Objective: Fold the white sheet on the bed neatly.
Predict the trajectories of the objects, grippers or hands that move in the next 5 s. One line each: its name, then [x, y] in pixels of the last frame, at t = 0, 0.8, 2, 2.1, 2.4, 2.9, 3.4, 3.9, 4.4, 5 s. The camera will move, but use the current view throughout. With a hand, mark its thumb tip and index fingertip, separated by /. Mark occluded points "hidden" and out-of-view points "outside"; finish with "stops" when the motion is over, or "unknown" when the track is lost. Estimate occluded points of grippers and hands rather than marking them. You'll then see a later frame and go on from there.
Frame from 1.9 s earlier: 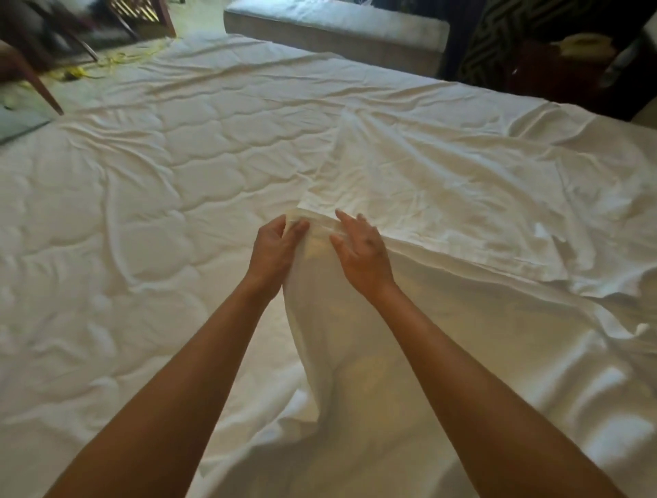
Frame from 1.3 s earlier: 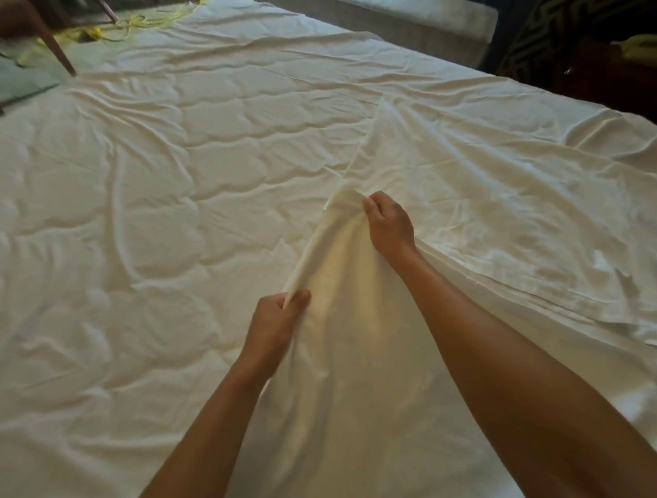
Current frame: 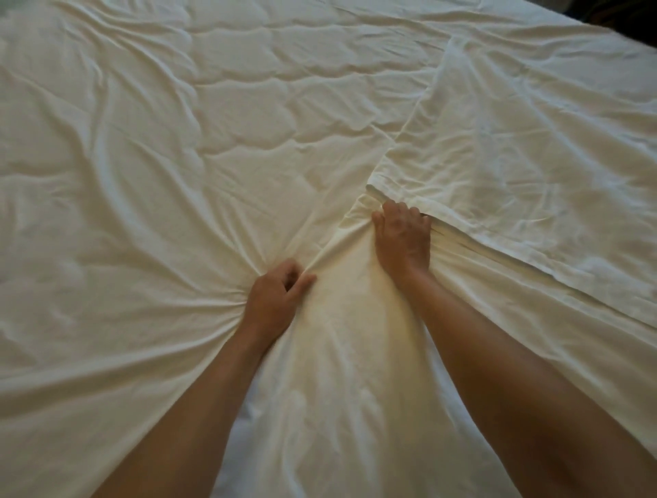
white bed sheet: [503, 287] [494, 302] [557, 341] [557, 346] [576, 373] outside outside outside outside outside
left hand: [312, 274]/[301, 288] [263, 336]/[249, 371] [311, 357]/[274, 322] [387, 415]/[361, 364] [449, 463]/[432, 408] outside outside outside outside outside
right hand: [381, 212]/[386, 217] [297, 262]/[318, 272] [474, 419]/[484, 382] [522, 464]/[531, 424] outside/[563, 457] outside outside outside outside outside

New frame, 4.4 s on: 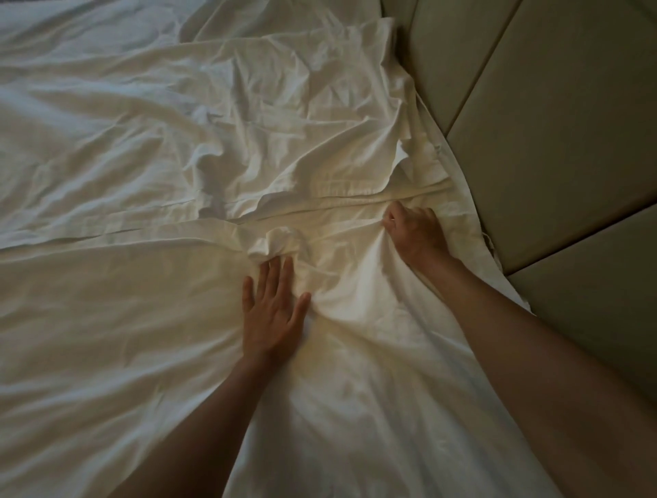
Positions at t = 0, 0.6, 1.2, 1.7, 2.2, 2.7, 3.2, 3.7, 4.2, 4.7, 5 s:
white bed sheet: [180, 257] [192, 258] [205, 251] [204, 258] [208, 253] [211, 259] [235, 304] [303, 374] [336, 438] [328, 403] [257, 371]
left hand: [303, 293]/[285, 256] [311, 271]/[297, 238] [315, 267]/[303, 237] [344, 276]/[336, 240] [355, 261]/[348, 229] [357, 262]/[349, 237] [455, 472]/[439, 406] outside outside outside outside
right hand: [385, 216]/[393, 224] [407, 196]/[420, 204] [436, 219]/[448, 213] [505, 157]/[506, 155] [430, 216]/[442, 200] [450, 267]/[459, 248] [522, 484]/[524, 448] outside outside outside outside

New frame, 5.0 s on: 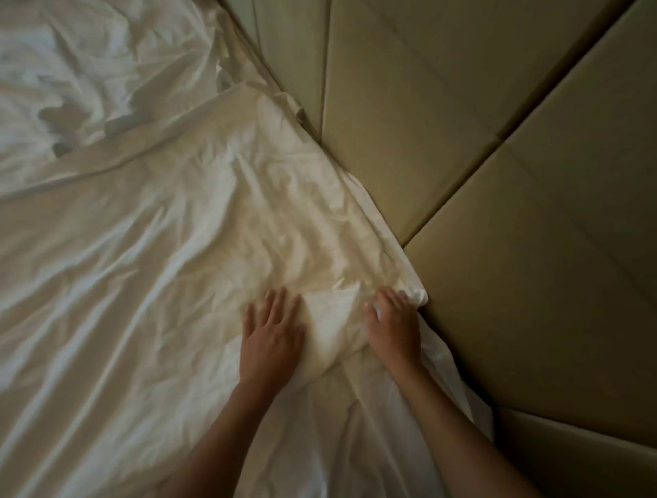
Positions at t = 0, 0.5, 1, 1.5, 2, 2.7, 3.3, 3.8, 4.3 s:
white bed sheet: [103, 211] outside outside outside outside outside outside outside outside
left hand: [302, 328]/[297, 303] [139, 455]/[132, 426] outside outside outside outside outside outside outside
right hand: [371, 302]/[377, 299] [218, 390]/[233, 359] outside/[131, 469] outside/[98, 485] outside outside outside outside outside

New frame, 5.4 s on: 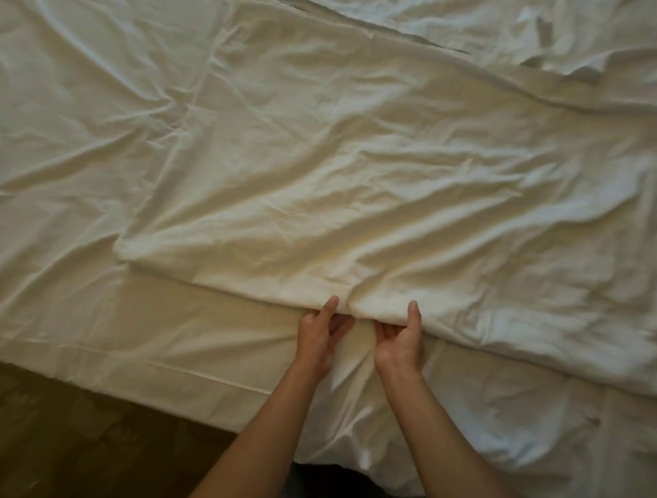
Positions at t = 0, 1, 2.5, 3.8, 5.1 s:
white bed sheet: [441, 123] [489, 141] [480, 74] [521, 66] [632, 74]
left hand: [338, 300]/[341, 297] [384, 293]/[393, 290] [437, 71]/[445, 96] [525, 158]/[508, 151] outside
right hand: [406, 300]/[397, 299] [480, 327]/[484, 322] [518, 97]/[511, 105] [593, 203]/[569, 204] outside

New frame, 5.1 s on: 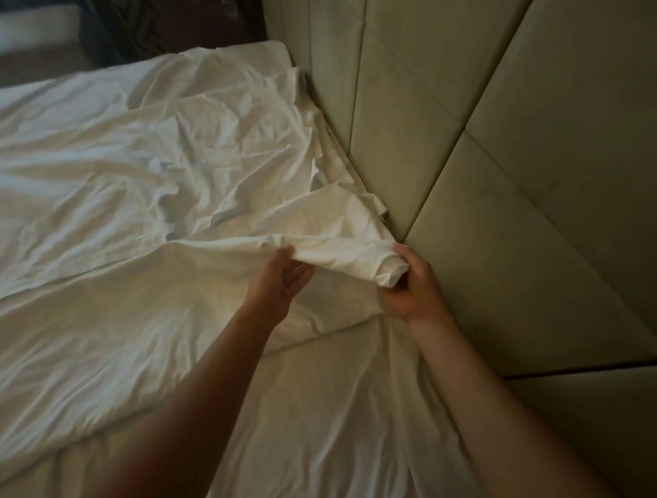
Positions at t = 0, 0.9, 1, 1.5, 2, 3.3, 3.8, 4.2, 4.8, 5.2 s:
white bed sheet: [144, 272] [179, 252] [179, 250] [174, 251] [194, 253] [194, 256] [184, 260] [120, 292] [8, 348] outside
left hand: [295, 251]/[301, 251] [316, 222]/[313, 205] [317, 222]/[314, 205] [318, 242]/[314, 225] [370, 302]/[365, 277] [359, 297]/[360, 288] [314, 307]/[303, 288] [250, 348]/[244, 321] outside outside
right hand: [389, 248]/[374, 244] [356, 227]/[364, 211] [358, 222]/[364, 199] [354, 239]/[357, 233] [401, 272]/[407, 266] [425, 270]/[416, 285] [364, 302]/[368, 291] [320, 327]/[334, 311] outside/[55, 442] outside

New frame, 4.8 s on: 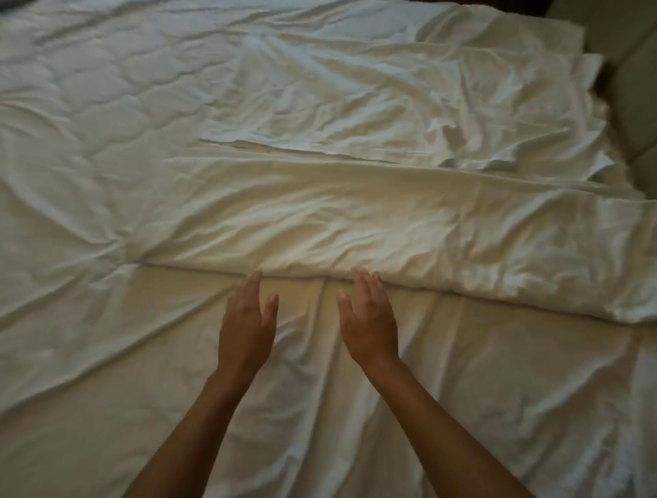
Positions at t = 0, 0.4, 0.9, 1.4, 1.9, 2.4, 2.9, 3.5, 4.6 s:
white bed sheet: [380, 185] [337, 171] [333, 169] [330, 168] [348, 175] [368, 175] [396, 177] stops
left hand: [271, 296]/[257, 273] [169, 259]/[149, 246] [149, 201]/[147, 208] [135, 174]/[142, 188] [161, 185]/[166, 196] [199, 239]/[203, 224] [193, 247]/[189, 227] unknown
right hand: [342, 292]/[353, 269] [224, 251]/[241, 226] [202, 176]/[212, 156] [208, 147]/[214, 160] [221, 162]/[225, 152] [237, 229]/[244, 219] [246, 234]/[260, 220] unknown

